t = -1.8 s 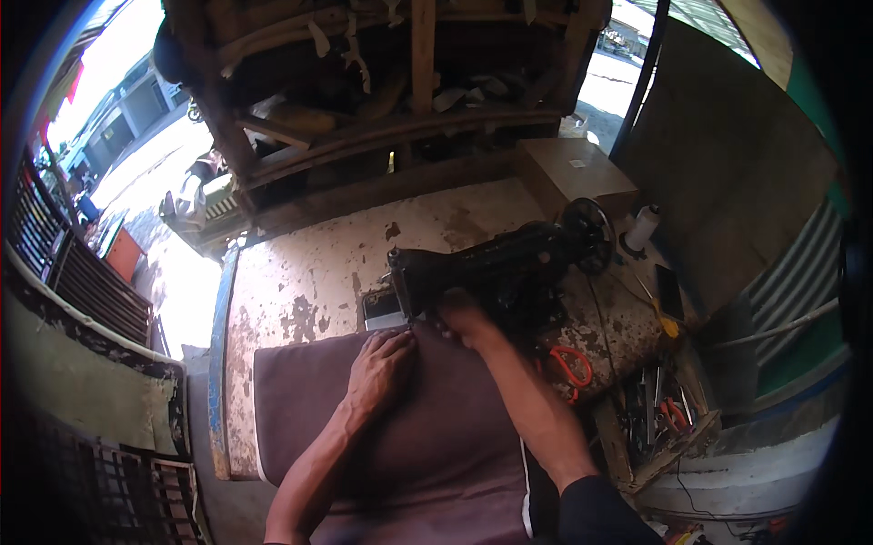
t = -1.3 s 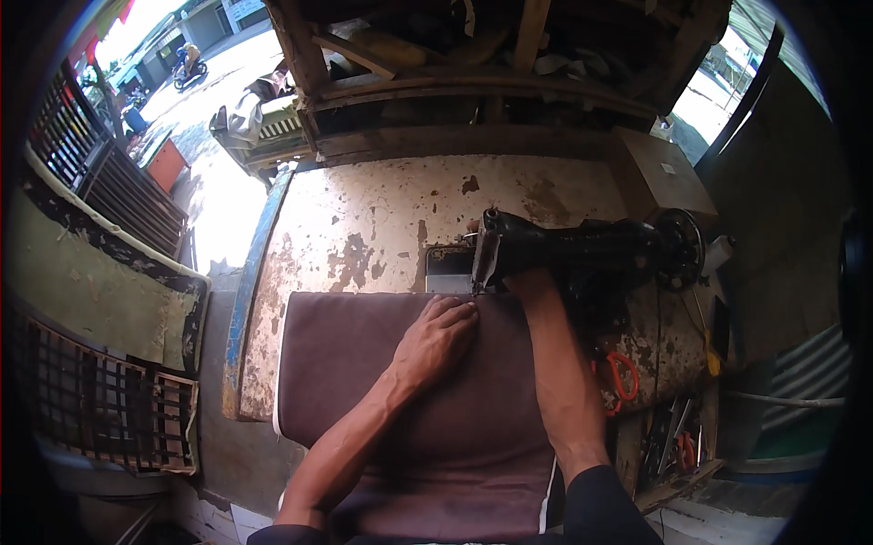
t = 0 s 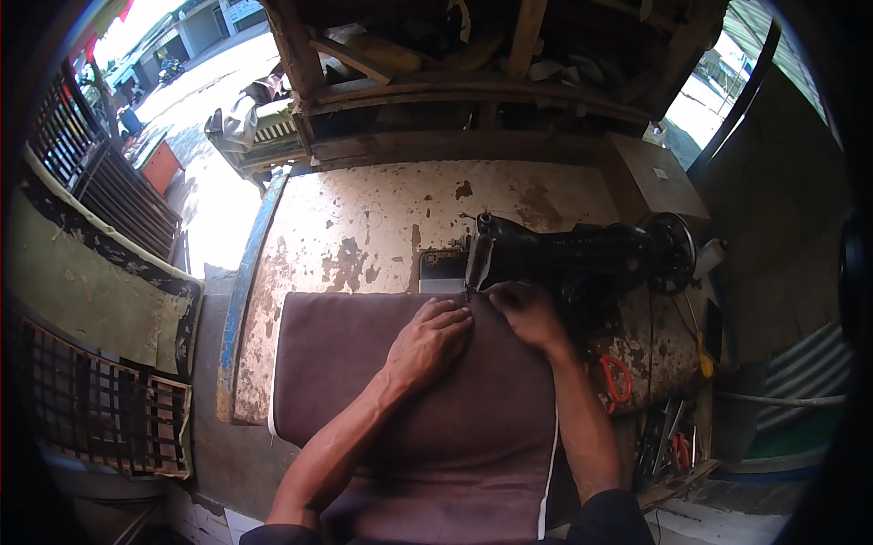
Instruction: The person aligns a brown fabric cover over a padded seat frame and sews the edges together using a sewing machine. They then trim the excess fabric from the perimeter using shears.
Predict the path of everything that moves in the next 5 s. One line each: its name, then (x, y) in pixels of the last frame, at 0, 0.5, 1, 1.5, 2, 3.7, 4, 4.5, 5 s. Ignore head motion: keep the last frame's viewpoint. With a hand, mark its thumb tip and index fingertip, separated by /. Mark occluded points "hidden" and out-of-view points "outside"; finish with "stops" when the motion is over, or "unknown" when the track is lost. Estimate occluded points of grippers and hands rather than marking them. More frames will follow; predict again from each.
brown padded fabric cover: (417, 402) (416, 405) (420, 403) (419, 409) (417, 402) (417, 334) (414, 316) (419, 305) (417, 303)
left hand: (461, 338)/(469, 318) (449, 320)/(454, 305) (423, 265)/(419, 264) (456, 346)/(455, 305) (456, 329)/(454, 288) (455, 228)/(451, 198) (454, 209)/(449, 183) (453, 189)/(449, 167) (456, 181)/(452, 161)
right hand: (492, 295)/(490, 293) (468, 315)/(470, 304) (496, 314)/(494, 301) (475, 368)/(490, 327) (481, 345)/(492, 309) (480, 244)/(485, 213) (480, 218)/(485, 196) (479, 200)/(484, 181) (482, 189)/(487, 172)

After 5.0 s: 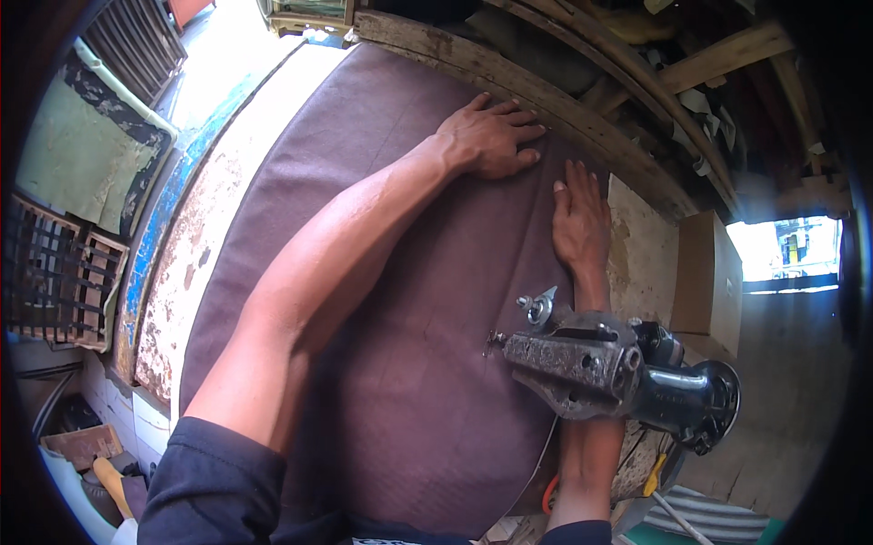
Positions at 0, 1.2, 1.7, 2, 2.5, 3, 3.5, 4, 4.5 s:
brown padded fabric cover: (406, 279) (405, 293) (412, 280) (421, 266) (428, 253) (422, 286) (432, 310) (427, 312) (422, 292)
right hand: (560, 184)/(571, 163) (505, 319)/(514, 303) (518, 297)/(530, 269) (514, 288)/(542, 248) (517, 268)/(548, 228) (447, 465)/(484, 424) (501, 474)/(527, 461) (508, 476)/(548, 461) (454, 435)/(494, 400)

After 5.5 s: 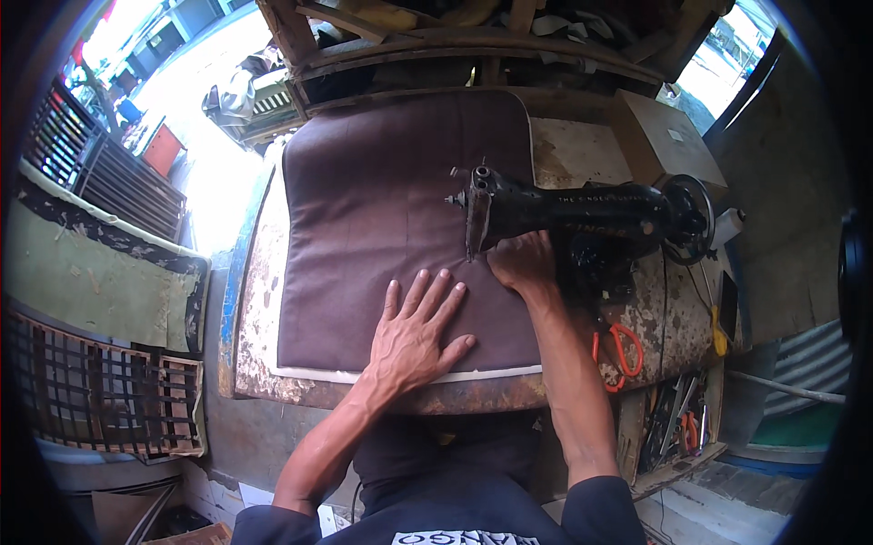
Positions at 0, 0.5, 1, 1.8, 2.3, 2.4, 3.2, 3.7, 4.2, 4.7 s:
brown padded fabric cover: (412, 225) (409, 209) (406, 190) (407, 173) (405, 166) (405, 167) (404, 164) (397, 161) (401, 155) (410, 166)
right hand: (492, 240)/(500, 225) (486, 217)/(488, 185) (479, 205)/(482, 172) (483, 162)/(486, 142) (482, 155)/(486, 136) (481, 155)/(486, 135) (481, 152)/(485, 134) (501, 208)/(503, 190) (717, 192)/(712, 206) (522, 204)/(498, 196)

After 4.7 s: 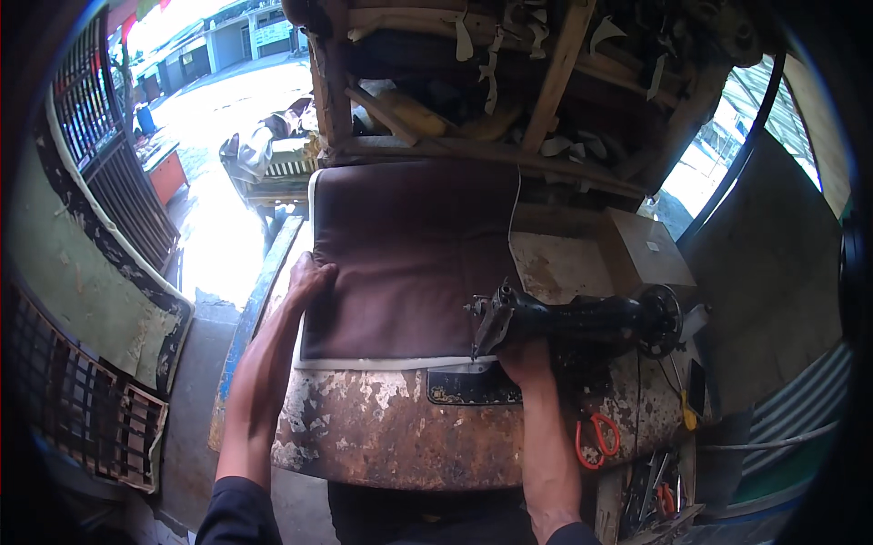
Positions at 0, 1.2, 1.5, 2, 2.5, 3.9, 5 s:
brown padded fabric cover: (409, 266) (348, 401) (345, 396) (351, 394) (345, 382) (339, 373) (342, 369)
left hand: (319, 264)/(301, 260) (453, 418)/(463, 377) (451, 414)/(456, 373) (451, 414)/(454, 370) (446, 398)/(447, 354) (452, 393)/(448, 349) (261, 399)/(248, 371)
right hand: (510, 311)/(489, 303) (506, 312)/(495, 310) (489, 321)/(488, 315) (502, 363)/(506, 351) (498, 365)/(501, 354) (501, 369)/(502, 358) (505, 312)/(496, 304)

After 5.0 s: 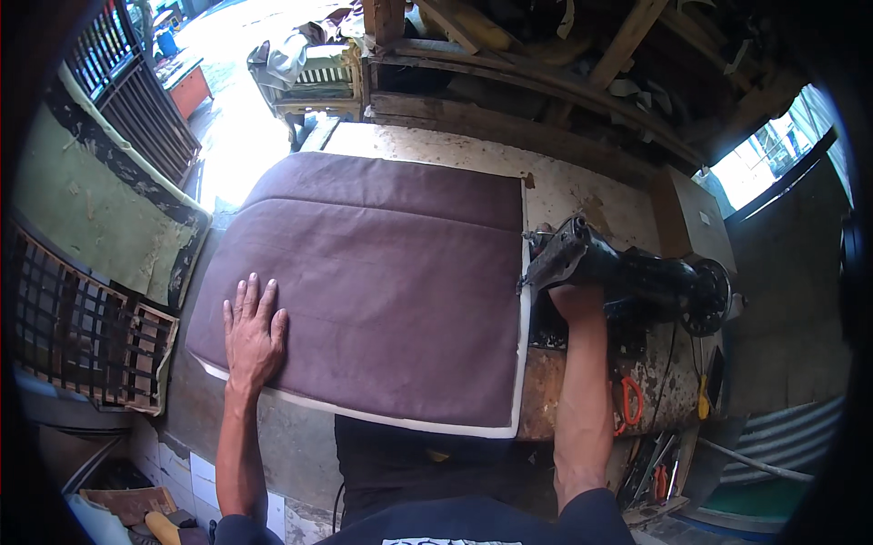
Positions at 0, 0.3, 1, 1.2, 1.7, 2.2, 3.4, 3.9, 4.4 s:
brown padded fabric cover: (375, 286) (370, 295) (383, 380) (427, 416) (481, 416) (461, 417) (481, 413) (484, 409) (480, 406)
left hand: (282, 313)/(270, 283) (280, 331)/(267, 297) (475, 309)/(490, 280) (478, 330)/(490, 298) (504, 337)/(511, 297) (491, 332)/(500, 292) (500, 347)/(507, 304) (504, 346)/(510, 298) unknown
right hand: (562, 251)/(553, 240) (577, 284)/(565, 279) (454, 456)/(442, 440) (562, 455)/(552, 437) (616, 407)/(611, 401) (541, 251)/(531, 251) (584, 472)/(585, 447) (589, 462)/(598, 438) (594, 449)/(598, 432)

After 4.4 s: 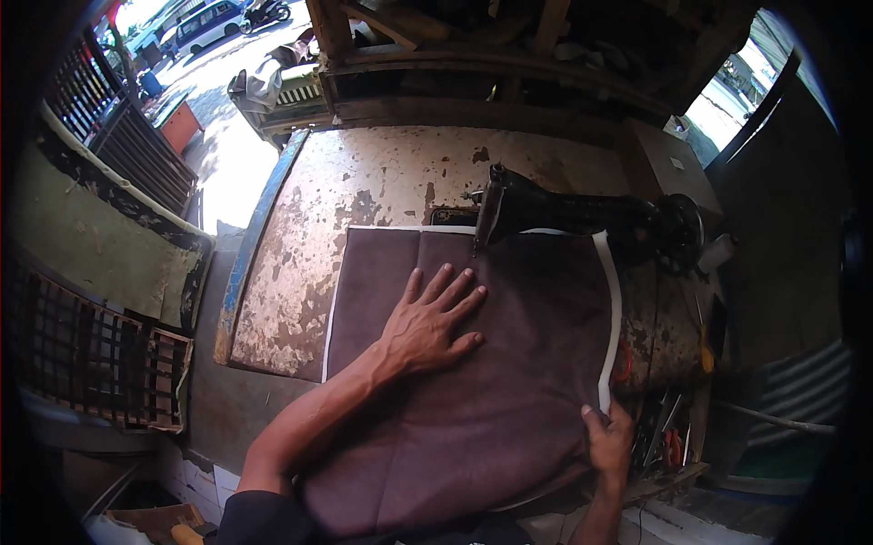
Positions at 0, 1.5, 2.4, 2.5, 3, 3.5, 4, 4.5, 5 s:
brown padded fabric cover: (464, 375) (460, 350) (460, 335) (458, 334) (463, 318) (460, 305) (467, 305) (471, 297) (470, 282)
right hand: (588, 410)/(592, 393) (589, 368)/(601, 354) (587, 344)/(599, 327) (587, 341)/(598, 325) (586, 320)/(598, 306) (539, 312)/(558, 275) (497, 280)/(508, 250) (499, 271)/(506, 253) (500, 245)/(503, 225)

